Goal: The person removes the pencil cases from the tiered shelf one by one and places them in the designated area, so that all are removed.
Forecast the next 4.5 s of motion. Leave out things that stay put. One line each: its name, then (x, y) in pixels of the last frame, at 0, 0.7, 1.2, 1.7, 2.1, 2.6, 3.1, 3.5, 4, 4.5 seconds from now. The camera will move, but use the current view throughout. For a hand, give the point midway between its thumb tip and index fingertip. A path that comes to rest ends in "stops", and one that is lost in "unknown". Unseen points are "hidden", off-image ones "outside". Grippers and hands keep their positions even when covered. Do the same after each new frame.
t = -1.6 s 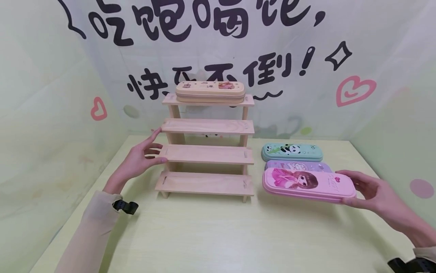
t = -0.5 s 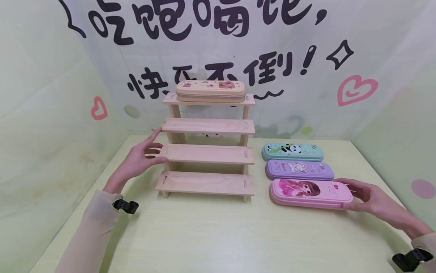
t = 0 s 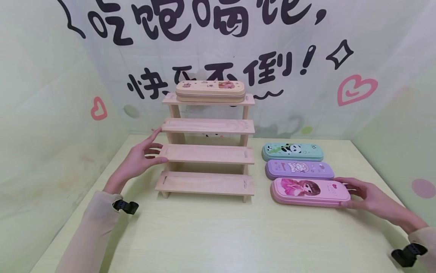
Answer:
right hand: (339, 192) (339, 191) (339, 192) (341, 190) (336, 179) (299, 161) (272, 136) (260, 118) (252, 99) (245, 87)

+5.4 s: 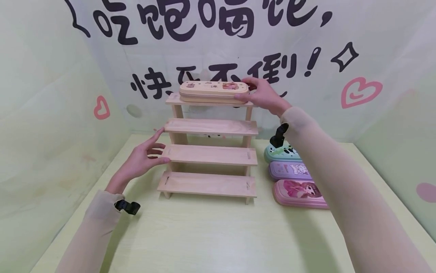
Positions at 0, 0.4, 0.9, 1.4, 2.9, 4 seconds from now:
beige pencil case with cartoon animals: (214, 91) (214, 91) (214, 91) (215, 92) (226, 107) (253, 140)
right hand: (239, 87) (240, 88) (239, 90) (240, 91) (255, 108) (285, 140)

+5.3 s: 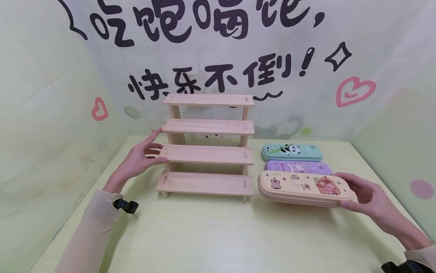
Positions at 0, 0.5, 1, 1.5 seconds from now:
beige pencil case with cartoon animals: (305, 187) (318, 210) (320, 216) (320, 217)
right hand: (340, 189) (354, 211) (355, 217) (353, 220)

